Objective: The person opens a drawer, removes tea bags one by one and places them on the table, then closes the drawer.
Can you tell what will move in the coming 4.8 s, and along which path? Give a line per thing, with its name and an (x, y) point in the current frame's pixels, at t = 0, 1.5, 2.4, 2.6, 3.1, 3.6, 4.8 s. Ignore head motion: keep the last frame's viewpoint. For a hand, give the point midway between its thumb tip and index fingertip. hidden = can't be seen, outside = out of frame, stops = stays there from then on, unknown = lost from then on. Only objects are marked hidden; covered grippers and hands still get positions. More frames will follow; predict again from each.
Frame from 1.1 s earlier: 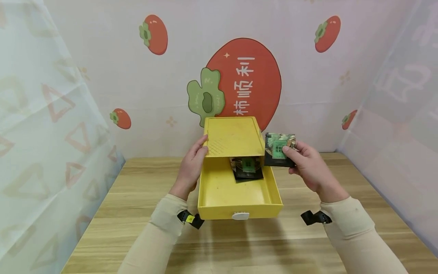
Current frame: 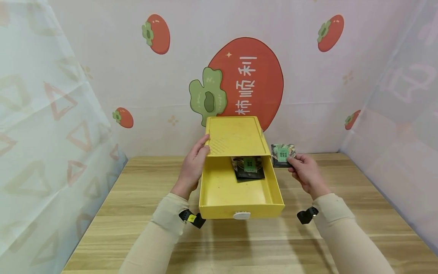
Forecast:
light green and black tea bag: (283, 155) (277, 170) (278, 174) stops
right hand: (286, 160) (277, 177) (282, 185) (282, 186) (283, 185) (282, 185) (283, 170)

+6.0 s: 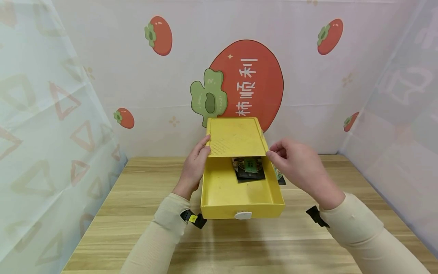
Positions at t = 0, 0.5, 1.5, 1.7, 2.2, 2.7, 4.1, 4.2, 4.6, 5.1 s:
dark green and black tea bag: (249, 168) (249, 168) (242, 166) (240, 166) (238, 167) (235, 167) (233, 168) (230, 168) (230, 170) (226, 181)
right hand: (267, 155) (254, 164) (243, 179) (242, 179) (238, 181) (233, 176) (239, 178) (239, 178) (239, 177) (234, 175)

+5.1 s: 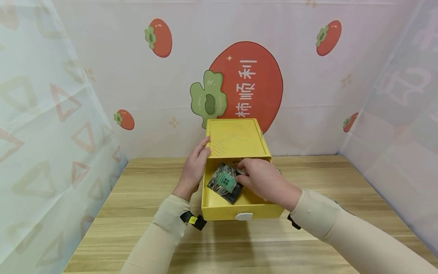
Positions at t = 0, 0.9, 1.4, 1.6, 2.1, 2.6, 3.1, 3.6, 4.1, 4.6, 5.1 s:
dark green and black tea bag: (227, 182) (231, 166) (242, 151) (248, 148) (266, 137) (284, 133) (291, 140) (291, 149) (292, 158) (293, 165) (296, 173)
right hand: (234, 175) (243, 167) (253, 156) (259, 151) (276, 142) (291, 139) (296, 147) (297, 155) (298, 164) (299, 171) (301, 178)

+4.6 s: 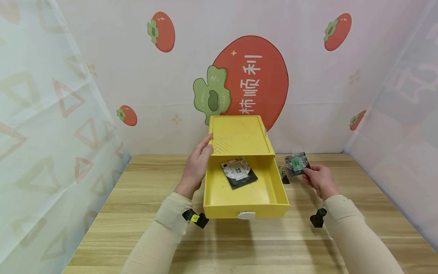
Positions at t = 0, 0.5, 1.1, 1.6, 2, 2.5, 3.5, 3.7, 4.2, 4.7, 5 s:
dark green and black tea bag: (297, 164) (299, 171) (298, 173) (297, 173) (296, 173) stops
right hand: (303, 170) (305, 177) (306, 181) (305, 183) (305, 184) (305, 184) (307, 182) (307, 180) (304, 165) (297, 147) (292, 139)

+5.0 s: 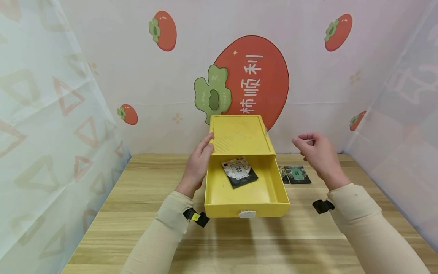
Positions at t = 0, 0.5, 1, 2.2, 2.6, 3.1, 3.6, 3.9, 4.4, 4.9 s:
white and black tea bag: (240, 172) (240, 172) (240, 172) (235, 173) (234, 173) (235, 172) (234, 173) (235, 177) (237, 183) (237, 182)
right hand: (293, 139) (278, 138) (255, 155) (235, 173) (232, 178) (231, 186) (225, 185) (227, 189) (230, 191) (240, 185)

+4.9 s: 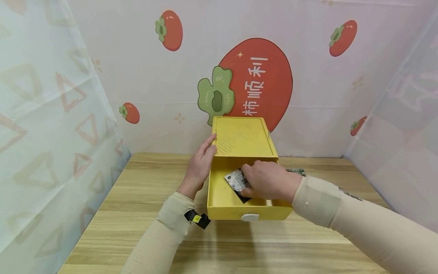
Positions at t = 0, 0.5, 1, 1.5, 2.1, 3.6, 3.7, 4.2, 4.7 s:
white and black tea bag: (240, 183) (240, 183) (236, 183) (233, 185) (242, 170) (300, 133) (303, 134) (312, 145) (317, 157)
right hand: (243, 188) (244, 187) (243, 184) (243, 180) (254, 169) (308, 138) (311, 140) (319, 151) (325, 164)

